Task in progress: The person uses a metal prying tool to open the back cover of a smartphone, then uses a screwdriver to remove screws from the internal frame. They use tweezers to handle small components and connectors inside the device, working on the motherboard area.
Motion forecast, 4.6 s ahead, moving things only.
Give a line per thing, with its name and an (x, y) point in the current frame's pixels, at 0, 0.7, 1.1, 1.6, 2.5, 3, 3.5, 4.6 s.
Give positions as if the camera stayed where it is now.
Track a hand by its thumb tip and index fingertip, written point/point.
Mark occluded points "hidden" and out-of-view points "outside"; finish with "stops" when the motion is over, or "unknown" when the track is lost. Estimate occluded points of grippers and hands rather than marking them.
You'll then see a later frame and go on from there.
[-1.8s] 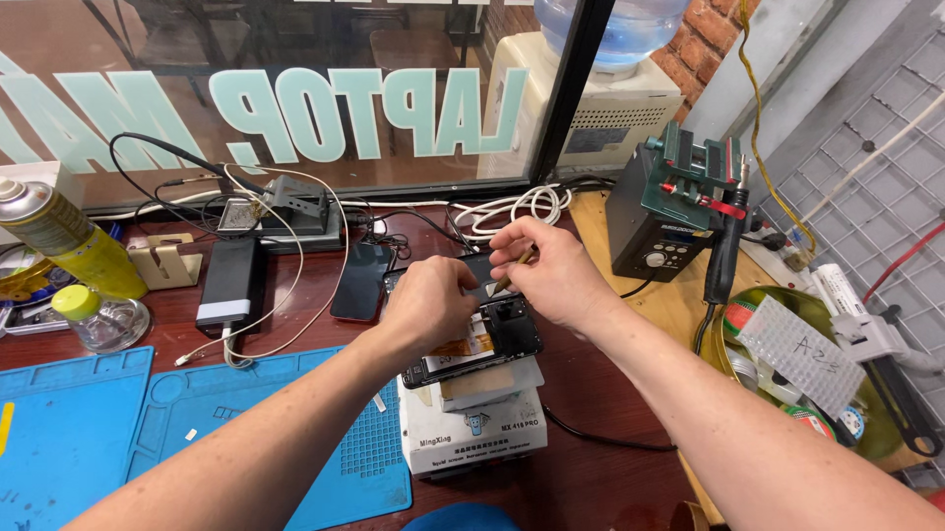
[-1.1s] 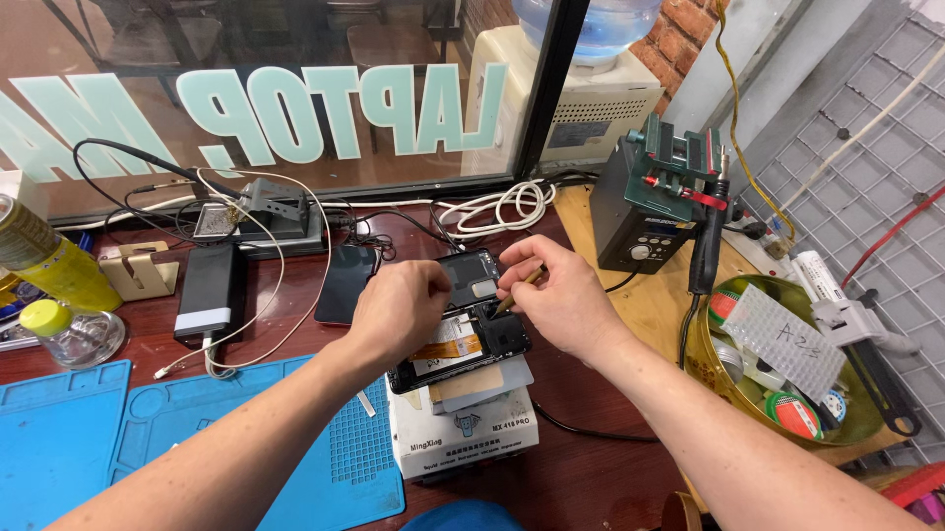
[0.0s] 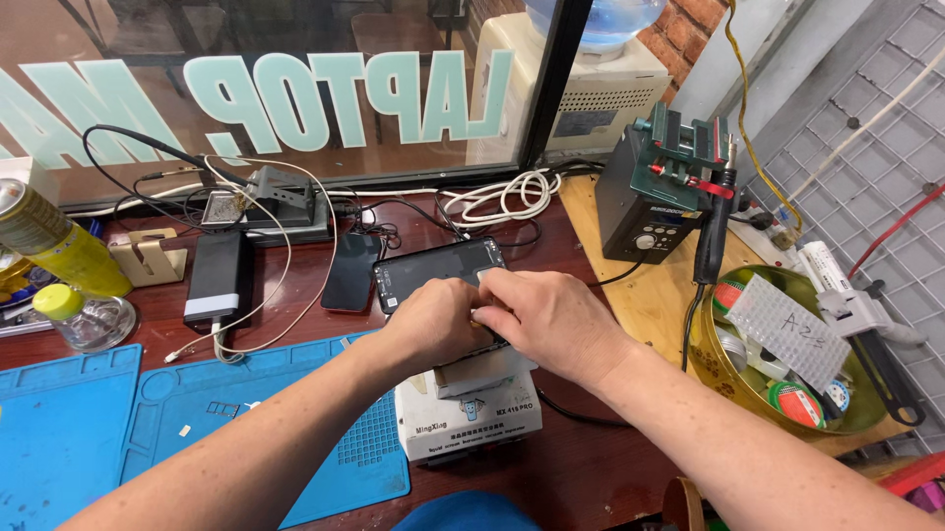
slim brass-handled prying tool: hidden hidden hidden hidden (533, 300) (564, 272) (545, 267) hidden
left hand: (484, 334)/(485, 318) (495, 337)/(488, 320) (495, 335)/(494, 316) (489, 335)/(498, 313) (476, 337)/(495, 314) (477, 302)/(472, 300) (465, 277)/(456, 265) (496, 345)/(500, 314)
right hand: (486, 315)/(496, 301) (516, 314)/(498, 309) (519, 310)/(499, 309) (505, 311)/(494, 299) (534, 296)/(519, 278) (560, 267)/(557, 246) (542, 263)/(540, 246) (504, 247)/(480, 248)

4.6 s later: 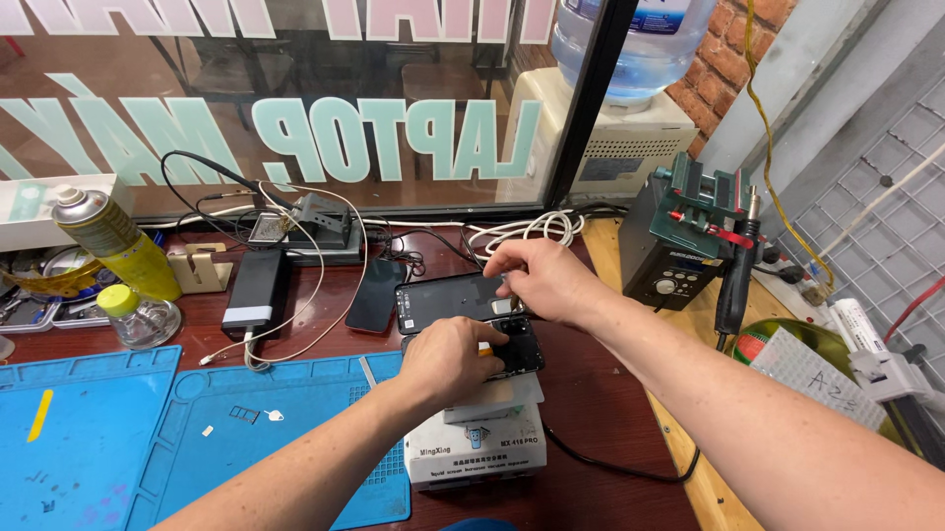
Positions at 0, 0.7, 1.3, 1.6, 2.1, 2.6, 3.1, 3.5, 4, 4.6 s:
slim brass-handled prying tool: hidden hidden (525, 280) (531, 266) (573, 295) (559, 304) (554, 307) hidden hidden hidden
left hand: (496, 369)/(503, 340) (495, 368)/(502, 338) (496, 336)/(479, 318) (476, 311)/(469, 311) (455, 285)/(459, 281) (499, 371)/(509, 342) stops
right hand: (510, 275)/(488, 275) (509, 286)/(486, 273) (517, 272)/(505, 255) (523, 262)/(517, 240) (568, 287)/(559, 271) (555, 296)/(545, 281) (548, 296)/(543, 285) (529, 300)/(526, 292) (538, 298)/(519, 285) (533, 294)/(515, 283)

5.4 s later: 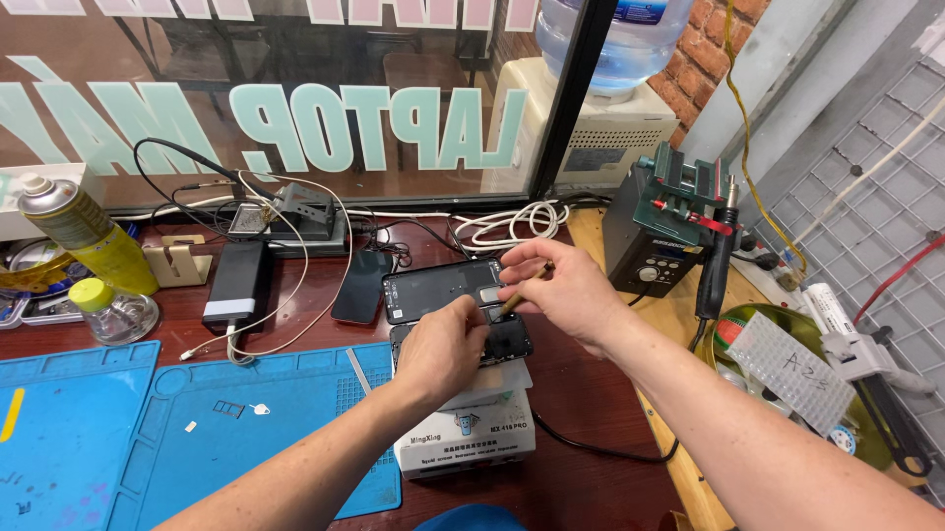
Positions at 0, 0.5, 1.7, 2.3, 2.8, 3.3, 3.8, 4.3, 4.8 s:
slim brass-handled prying tool: (523, 291) (545, 271) (536, 281) (532, 286) hidden hidden hidden hidden (529, 268)
left hand: (487, 333)/(478, 326) (451, 288)/(444, 291) (483, 359)/(491, 333) (484, 360)/(493, 334) (488, 361)/(495, 334) (490, 362)/(496, 336) (490, 365)/(496, 337) (489, 362)/(495, 334) (490, 312)/(475, 298)
right hand: (518, 282)/(506, 265) (542, 266)/(534, 244) (539, 275)/(520, 260) (536, 275)/(518, 260) (516, 274)/(502, 268) (518, 286)/(491, 265) (515, 263)/(499, 262) (521, 279)/(505, 264) (519, 266)/(513, 240)

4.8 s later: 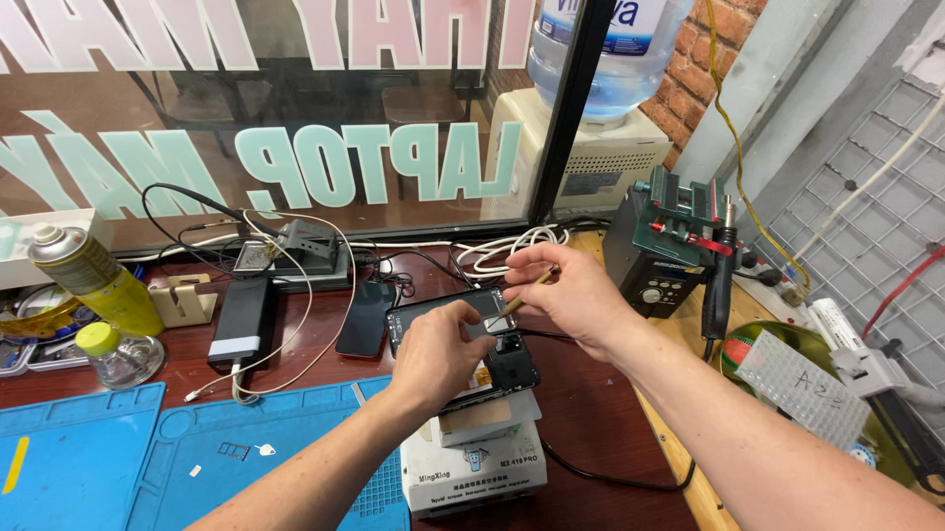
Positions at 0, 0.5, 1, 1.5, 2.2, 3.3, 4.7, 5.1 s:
slim brass-handled prying tool: (526, 294) (556, 303) (561, 326) (556, 336) hidden hidden (577, 344) (564, 350)
left hand: (489, 340)/(475, 325) (446, 302)/(449, 297) (485, 386)/(492, 361) (485, 391)/(492, 362) (488, 395)/(495, 364) (487, 392)/(492, 361) (477, 368)/(479, 353) (482, 390)/(491, 361)
right hand: (516, 293)/(508, 267) (550, 298)/(544, 276) (559, 321)/(545, 298) (555, 332)/(541, 311) (538, 328)/(521, 318) (539, 337)/(522, 322) (575, 332)/(564, 321) (559, 337)/(550, 327)

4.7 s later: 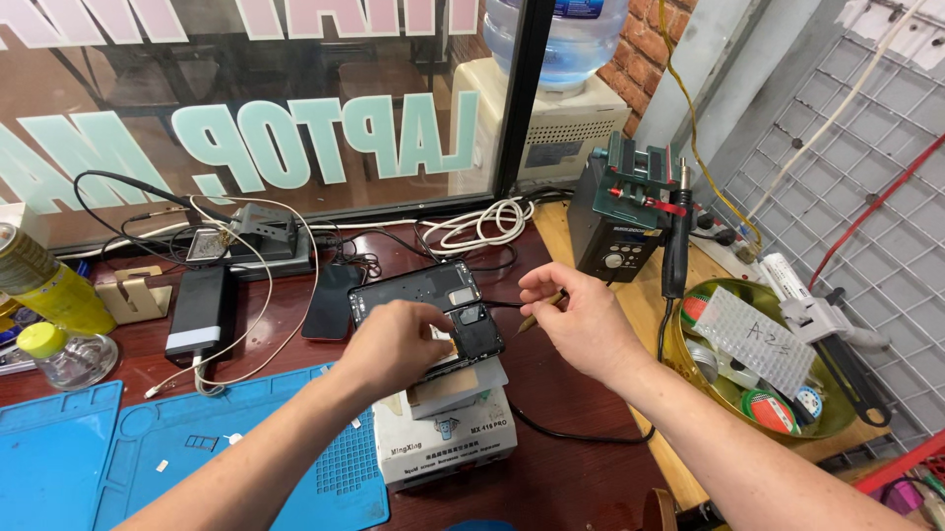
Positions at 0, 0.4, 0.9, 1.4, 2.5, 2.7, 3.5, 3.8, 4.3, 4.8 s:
slim brass-handled prying tool: (539, 313) (525, 320) hidden hidden (518, 303) (505, 301) (548, 312) (448, 277) (260, 462) (282, 475)
left hand: (442, 344)/(444, 328) (448, 364)/(456, 336) (448, 367)/(454, 331) (446, 368)/(454, 332) (451, 367)/(454, 329) (467, 349)/(459, 329) (415, 293)/(411, 288) (410, 277)/(458, 303) (269, 423)/(259, 445) (298, 452)/(283, 451)
right hand: (536, 301)/(526, 291) (521, 307)/(512, 297) (496, 305)/(487, 301) (503, 310)/(478, 294) (518, 294)/(497, 280) (500, 297)/(490, 271) (549, 269)/(536, 266) (459, 267)/(443, 259) (396, 315)/(391, 298) (349, 348)/(345, 332)

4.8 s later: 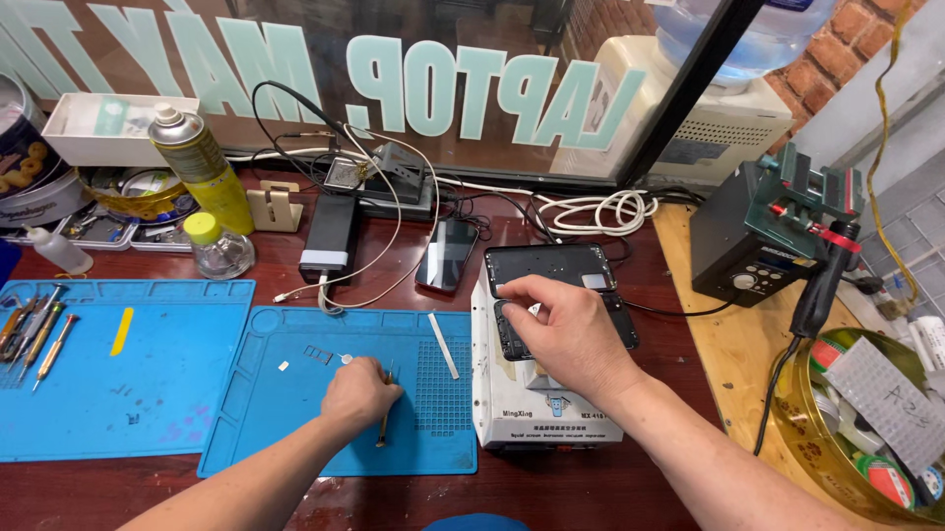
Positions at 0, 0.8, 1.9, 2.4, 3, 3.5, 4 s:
slim brass-handled prying tool: (385, 410) (402, 403) (400, 401) (363, 402) hidden hidden hidden
left hand: (395, 392)/(381, 387) (415, 382)/(396, 381) (396, 391)/(387, 384) (305, 325)/(300, 332) (124, 303)/(123, 309) (9, 308)/(12, 311) outside
right hand: (507, 315)/(501, 297) (669, 278)/(661, 270) (439, 388)/(431, 377) (293, 324)/(285, 327) (93, 296)/(103, 300) outside outside

